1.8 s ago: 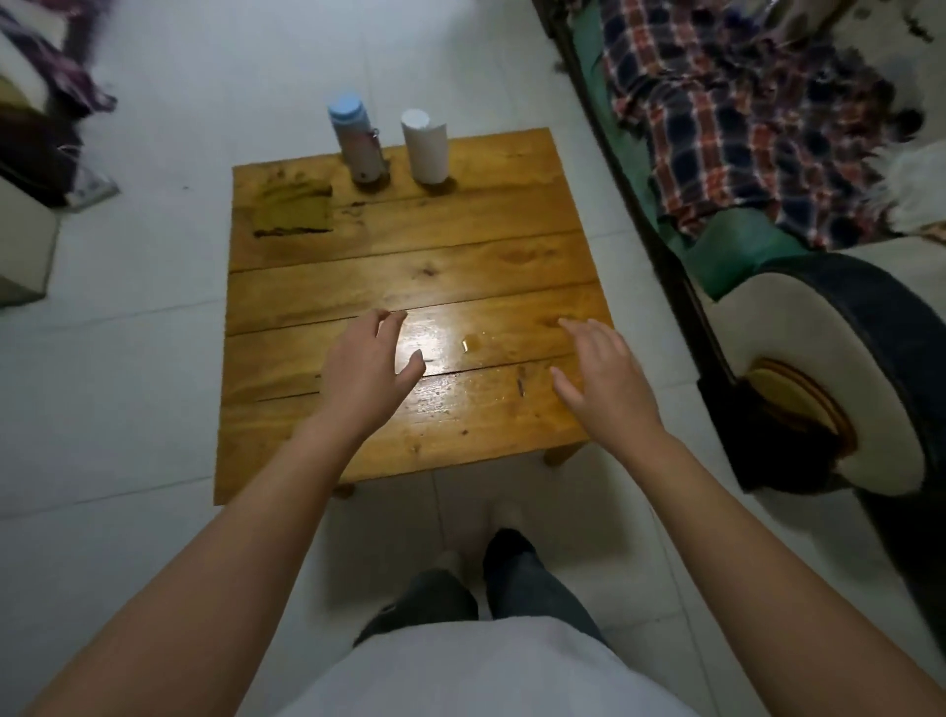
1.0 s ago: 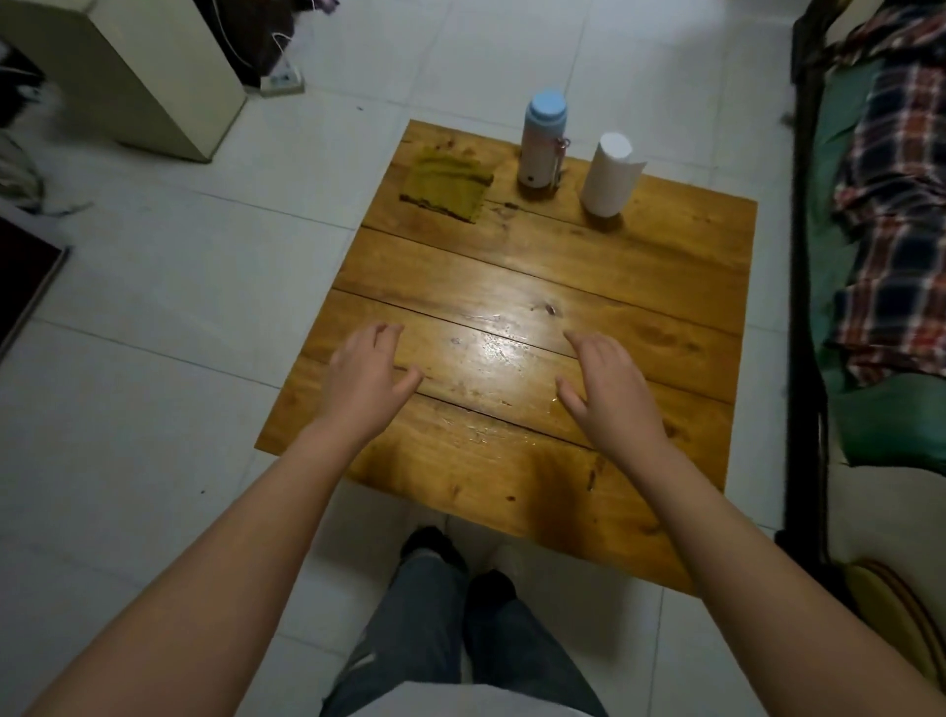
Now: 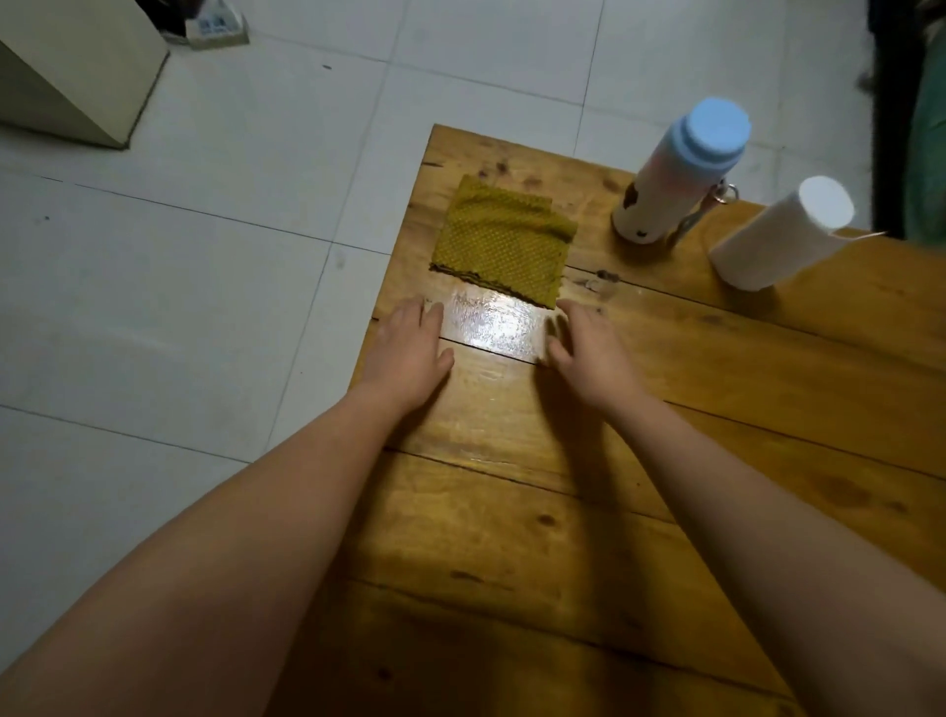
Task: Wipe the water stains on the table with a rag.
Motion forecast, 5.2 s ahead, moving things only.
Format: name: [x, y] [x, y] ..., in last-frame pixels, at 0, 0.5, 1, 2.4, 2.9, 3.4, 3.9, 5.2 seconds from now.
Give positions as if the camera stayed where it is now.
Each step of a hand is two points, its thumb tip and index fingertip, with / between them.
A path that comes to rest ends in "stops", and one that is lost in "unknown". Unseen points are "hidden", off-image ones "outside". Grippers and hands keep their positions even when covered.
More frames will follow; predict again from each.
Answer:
mustard yellow rag: [504, 241] [504, 241] [495, 237] [755, 486] [809, 616] [787, 591] [795, 586] [802, 677]
left hand: [452, 342]/[436, 298] [447, 335]/[437, 291] [442, 336]/[432, 303] [586, 516]/[574, 460] [618, 584]/[603, 525] [614, 583]/[603, 524] [603, 584]/[602, 529] [549, 597]/[552, 544]
right hand: [550, 337]/[558, 305] [547, 251]/[582, 217] [523, 228]/[550, 207] [764, 446]/[756, 422] [838, 567]/[824, 531] [828, 582]/[867, 536] [742, 555]/[756, 507] [726, 612]/[762, 570]

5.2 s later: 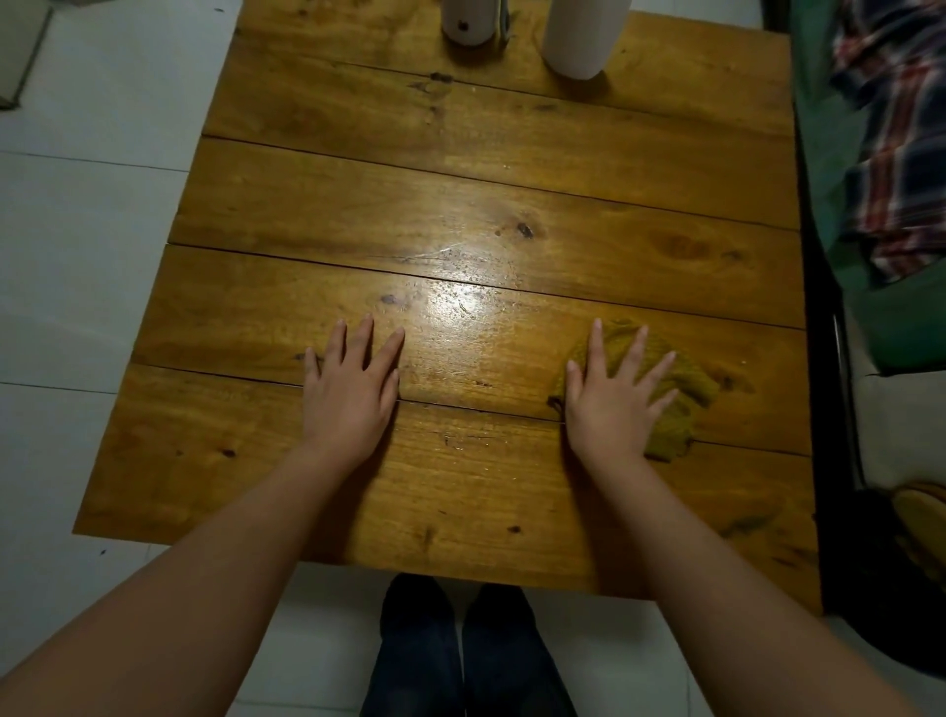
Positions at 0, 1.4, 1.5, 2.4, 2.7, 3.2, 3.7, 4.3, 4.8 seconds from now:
mustard yellow rag: [633, 387] [513, 305] [555, 311] [629, 382] [530, 391] [610, 394] [486, 432] [490, 421] [595, 408]
left hand: [396, 367]/[397, 321] [377, 331]/[378, 287] [376, 328]/[377, 285] [375, 388]/[356, 343] [382, 407]/[362, 361] [380, 410]/[360, 363] [376, 408]/[359, 363] [377, 409]/[360, 362] [380, 402]/[360, 357]
right hand: [570, 358]/[603, 317] [458, 298]/[493, 248] [505, 290]/[547, 248] [586, 365]/[624, 327] [473, 388]/[493, 336] [571, 388]/[592, 342] [451, 452]/[444, 394] [442, 427]/[447, 370] [564, 415]/[578, 362]

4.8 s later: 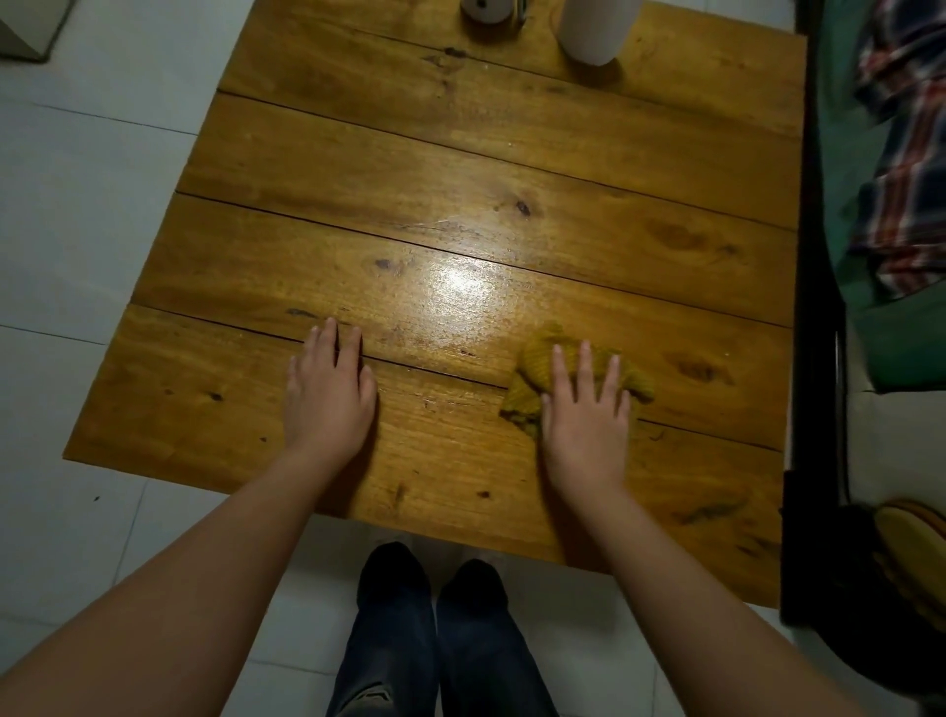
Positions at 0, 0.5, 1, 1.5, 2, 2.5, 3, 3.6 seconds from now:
mustard yellow rag: [573, 384] [547, 324] [528, 327] [524, 324] [515, 316] [412, 189] [333, 41] [339, 5]
left hand: [365, 360]/[350, 316] [379, 337]/[361, 297] [448, 329]/[422, 298] [482, 330]/[468, 328] [457, 313]/[453, 308] [360, 195]/[348, 180] [288, 8]/[299, 18] outside
right hand: [543, 389]/[561, 339] [507, 314]/[518, 269] [548, 305]/[562, 263] [548, 312]/[561, 304] [536, 296]/[539, 291] [446, 159]/[446, 157] outside outside

